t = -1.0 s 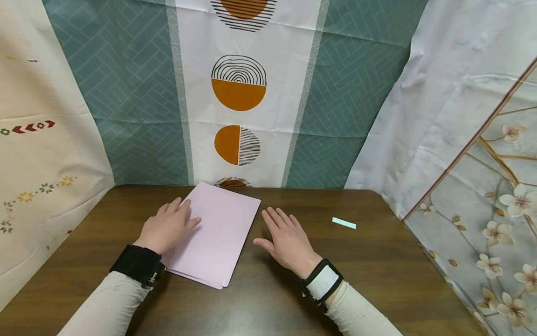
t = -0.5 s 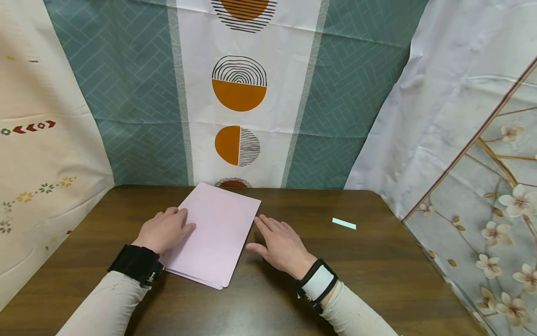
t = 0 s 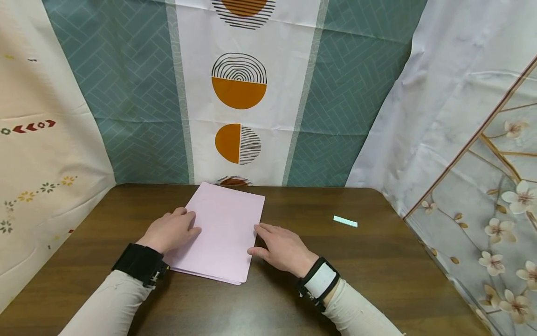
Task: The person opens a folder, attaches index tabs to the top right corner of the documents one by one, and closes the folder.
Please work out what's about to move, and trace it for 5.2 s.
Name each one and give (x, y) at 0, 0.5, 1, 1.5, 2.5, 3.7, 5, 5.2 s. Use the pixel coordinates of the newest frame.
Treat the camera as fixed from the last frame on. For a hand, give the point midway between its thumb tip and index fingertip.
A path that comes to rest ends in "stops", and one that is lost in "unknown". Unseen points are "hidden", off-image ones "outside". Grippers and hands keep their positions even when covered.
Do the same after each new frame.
pink folder with documents: (221, 231) (233, 231) (242, 232) (251, 234) (256, 234) stops
left hand: (193, 226) (205, 233) (216, 237) (225, 239) (232, 239) (254, 271) (255, 267) (258, 267)
right hand: (249, 240) (255, 243) (266, 246) (276, 247) (280, 247) stops

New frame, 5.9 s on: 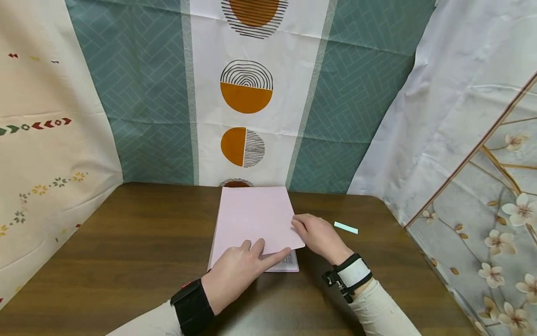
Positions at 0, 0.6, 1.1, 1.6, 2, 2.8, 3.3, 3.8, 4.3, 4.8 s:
pink folder with documents: (257, 225) (252, 219) (250, 218) (247, 225) (235, 225) (224, 215) (220, 214) (216, 216) (217, 220) (222, 228)
left hand: (267, 258) (260, 249) (253, 245) (234, 216) (213, 202) (177, 196) (187, 219) (207, 240) (211, 253) (216, 264)
right hand: (290, 225) (276, 245) (276, 256) (277, 256) (277, 256) (276, 256) (276, 256) (276, 256) (278, 249) (280, 249)

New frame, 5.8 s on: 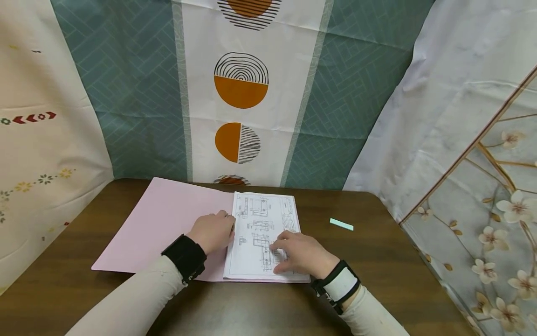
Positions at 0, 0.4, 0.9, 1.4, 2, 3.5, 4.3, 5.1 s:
pink folder with documents: (216, 231) (214, 237) (206, 238) stops
mint green index tab pad: (341, 224) (341, 224) (341, 224) (341, 224) (341, 224) (336, 224) (333, 225) (292, 220)
right hand: (270, 263) (271, 265) (272, 263) (298, 236) (325, 225) (340, 228) (337, 229) (295, 220)

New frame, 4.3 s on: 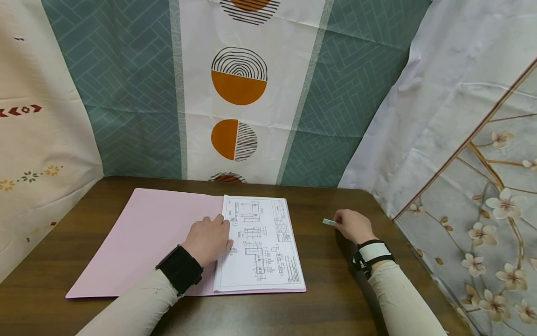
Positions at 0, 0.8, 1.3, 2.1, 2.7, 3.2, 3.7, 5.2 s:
mint green index tab pad: (331, 222) (291, 218) (275, 222) (261, 225) (261, 225) (260, 224) (260, 224) (261, 230)
left hand: (224, 236) (223, 234) (238, 227) (255, 230) (256, 231) (253, 229) (252, 229) (253, 234)
right hand: (333, 227) (293, 218) (277, 220) (263, 222) (263, 223) (261, 229) stops

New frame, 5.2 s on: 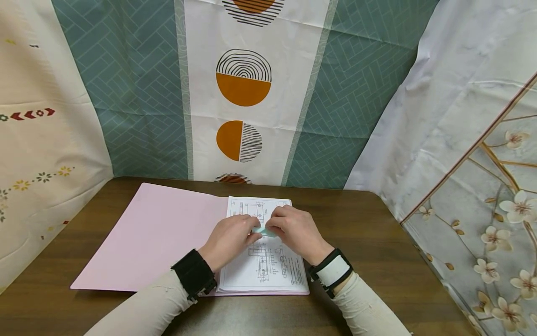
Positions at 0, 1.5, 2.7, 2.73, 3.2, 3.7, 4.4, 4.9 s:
mint green index tab pad: (263, 231) (262, 245) (268, 295) (268, 295) (264, 283) (262, 292) stops
single mint green index tab: hidden (270, 218) (272, 215) (271, 215) (273, 215) (273, 215) (280, 210) (290, 202)
left hand: (257, 235) (252, 249) (260, 297) (260, 297) (256, 286) (252, 293) (245, 252) (243, 256)
right hand: (266, 230) (276, 218) (277, 218) (277, 218) (278, 218) (278, 218) (285, 212) (294, 203)

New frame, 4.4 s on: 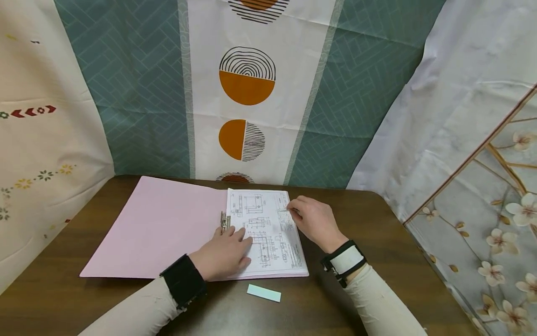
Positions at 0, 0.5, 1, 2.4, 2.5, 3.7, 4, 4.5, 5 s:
single mint green index tab: (283, 210) (293, 202) stops
left hand: (247, 252) (246, 256) (246, 256) (247, 256) (247, 256) (247, 253) (249, 254) (272, 229) (288, 216)
right hand: (288, 212) (297, 203) (294, 199) (295, 201) (295, 201) (295, 204) stops

